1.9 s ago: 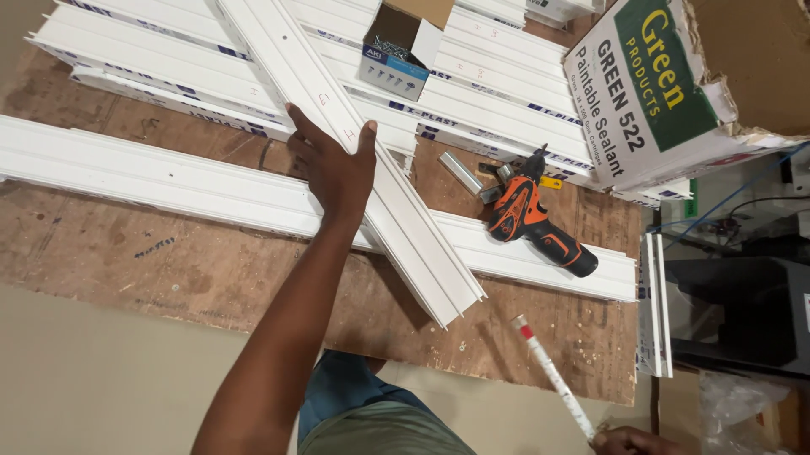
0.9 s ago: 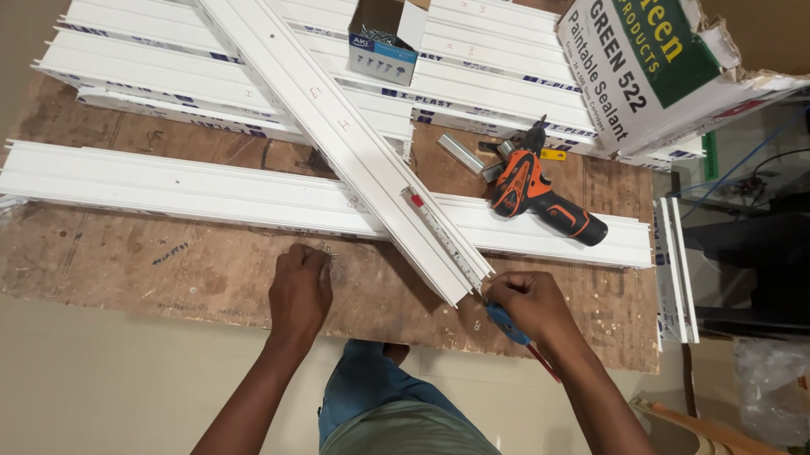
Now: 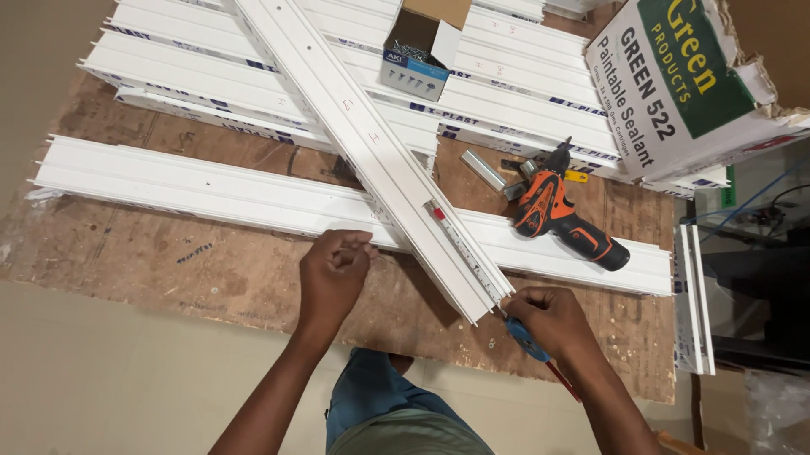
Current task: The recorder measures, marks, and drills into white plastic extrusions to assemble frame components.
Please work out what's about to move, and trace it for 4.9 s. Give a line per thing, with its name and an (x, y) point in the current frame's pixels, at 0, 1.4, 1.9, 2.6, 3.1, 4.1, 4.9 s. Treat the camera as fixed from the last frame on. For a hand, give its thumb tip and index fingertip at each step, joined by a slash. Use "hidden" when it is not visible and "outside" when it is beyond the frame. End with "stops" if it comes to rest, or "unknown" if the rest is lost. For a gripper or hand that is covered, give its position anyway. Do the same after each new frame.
tape measure: (528, 339) (527, 334) (527, 335) (526, 335) (537, 338) (588, 338) (605, 349)
small screw: (358, 245) (394, 196) (406, 197) (423, 197) hidden hidden hidden
left hand: (364, 250)/(368, 237) (401, 200)/(403, 189) (419, 197)/(429, 194) (414, 199)/(418, 189) (415, 195)/(419, 176) (419, 204)/(423, 183) (419, 204)/(419, 180)
right hand: (505, 303)/(501, 315) (503, 302)/(500, 314) (499, 302)/(501, 320) (499, 304)/(501, 322) (520, 316)/(516, 327) (574, 334)/(581, 318) (548, 235)/(565, 172)

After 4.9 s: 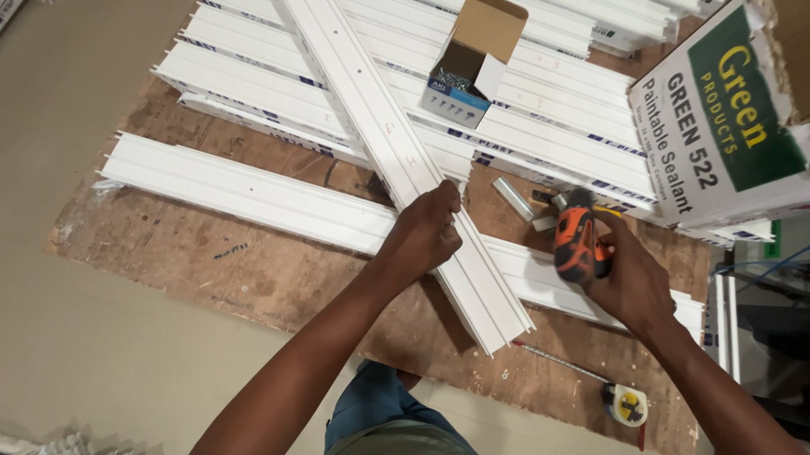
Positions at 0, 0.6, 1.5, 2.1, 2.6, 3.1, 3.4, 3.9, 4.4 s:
orange and black cordless drill: (582, 240) (550, 214) (519, 188) (514, 180) (514, 179) (515, 178) (512, 177) (503, 172) (508, 171)
left hand: (451, 229)/(454, 207) (451, 230)/(454, 202) (417, 171)/(428, 160) (456, 178)/(442, 206) (452, 177)/(452, 207) (453, 174)/(445, 210) (452, 174)/(447, 210) (471, 116)/(522, 135) (477, 113)/(525, 147)
right hand: (576, 273)/(601, 211) (528, 253)/(532, 207) (502, 235)/(499, 191) (501, 227)/(513, 192) (504, 228)/(509, 192) (505, 228)/(507, 192) (503, 225)/(509, 190) (494, 228)/(502, 191) (496, 226)/(503, 197)

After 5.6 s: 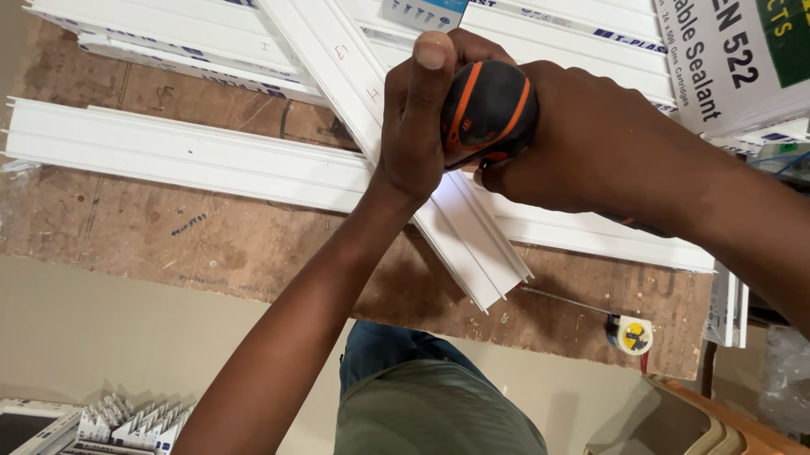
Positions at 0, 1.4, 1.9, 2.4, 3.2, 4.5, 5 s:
orange and black cordless drill: (489, 114) (486, 112) (490, 118) (510, 129) (493, 121) (509, 55) (489, 57)
left hand: (424, 52)/(498, 83) (418, 50)/(493, 83) (401, 120)/(412, 104) (322, 259)/(323, 245) (372, 255)/(377, 249) (420, 132)/(418, 120) (387, 138)/(413, 121)
right hand: (491, 185)/(501, 141) (496, 179)/(500, 138) (498, 181)/(492, 136) (525, 186)/(468, 153) (507, 183)/(474, 142) (492, 125)/(498, 89) (480, 119)/(473, 80)

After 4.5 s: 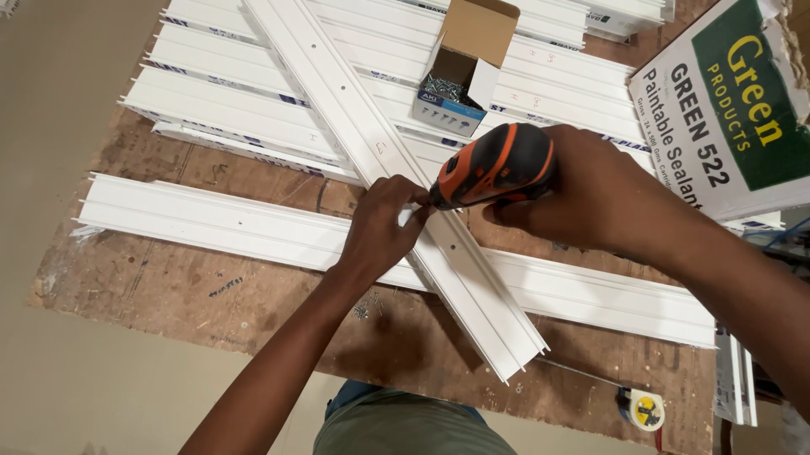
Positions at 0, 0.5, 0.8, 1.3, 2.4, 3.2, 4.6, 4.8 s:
orange and black cordless drill: (500, 166) (485, 166) (481, 164) (475, 158) (473, 159) (466, 156) (474, 149) (546, 144)
left hand: (426, 211)/(425, 201) (397, 214)/(420, 201) (396, 211)/(421, 200) (481, 102)/(507, 99) (466, 109)/(505, 124) (454, 120)/(499, 123) (403, 129)/(413, 104) (377, 165)/(348, 149)
right hand: (487, 219)/(492, 189) (477, 213)/(472, 181) (474, 215)/(475, 182) (472, 212)/(471, 189) (465, 213)/(475, 166) (470, 217)/(468, 124) (478, 203)/(474, 162) (536, 199)/(523, 136)

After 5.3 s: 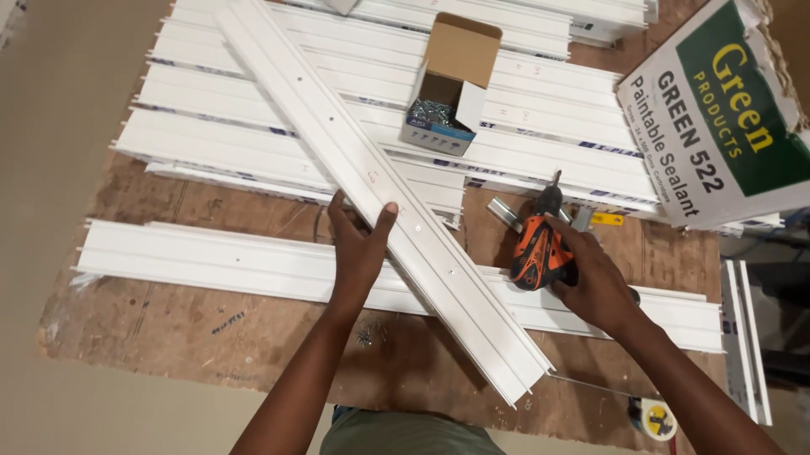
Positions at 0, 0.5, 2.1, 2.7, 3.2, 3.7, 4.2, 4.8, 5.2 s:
short white plastic extrusion: (373, 181) (382, 180) (192, 319) (121, 407) outside (123, 426) (240, 355) (333, 268) (343, 263)
long white plastic extrusion: (390, 283) (390, 283) (390, 283) (390, 283) (390, 283) (379, 279) (439, 240) (556, 271) (578, 287)
orange and black cordless drill: (547, 253) (554, 254) (554, 254) (553, 191) (540, 144) (550, 144) stops
left hand: (395, 207)/(344, 191) (393, 197)/(347, 187) (136, 325)/(163, 277) unknown
right hand: (552, 287)/(550, 216) (515, 298)/(533, 246) (603, 317)/(634, 281) (557, 233)/(570, 174) (522, 202)/(533, 163) (384, 322)/(357, 236) (443, 295)/(422, 189) (565, 327)/(569, 198) (578, 345)/(580, 220)

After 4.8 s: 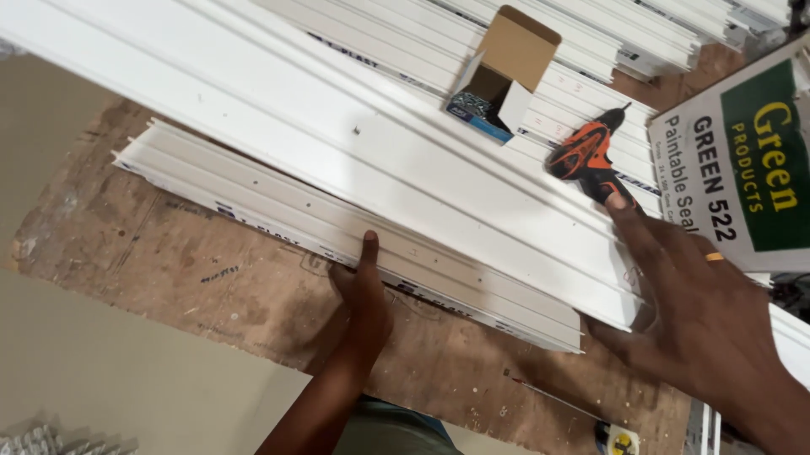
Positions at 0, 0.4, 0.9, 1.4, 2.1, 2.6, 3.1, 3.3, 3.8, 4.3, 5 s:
short white plastic extrusion: (354, 234) (363, 231) (370, 229) (402, 278) (395, 272) (392, 266) stops
long white plastic extrusion: (595, 272) (601, 288) (614, 293) (617, 307) (522, 183) (436, 136) (423, 154) (424, 146) (397, 126) (387, 112) (381, 106)
short metal channel piece: hidden hidden hidden hidden hidden hidden hidden hidden hidden (578, 325) (599, 307)
left hand: (370, 233)/(354, 235) (395, 247)/(369, 254) (360, 256)/(385, 181) (397, 314)/(418, 247) (432, 302)/(431, 233) (450, 230)/(410, 170) (438, 219)/(390, 165) (437, 218)/(392, 168) (420, 186)/(386, 137) (432, 212)/(377, 167) (460, 208)/(395, 152)
right hand: (596, 327)/(630, 200) (604, 347)/(631, 225) (619, 357)/(659, 235) (617, 361)/(669, 245) (498, 238)/(536, 107) (389, 123)/(413, 27) (368, 102)/(421, 8) (412, 147)/(454, 67) (532, 351)/(558, 310) (582, 301)/(591, 284) (610, 344)/(608, 329)

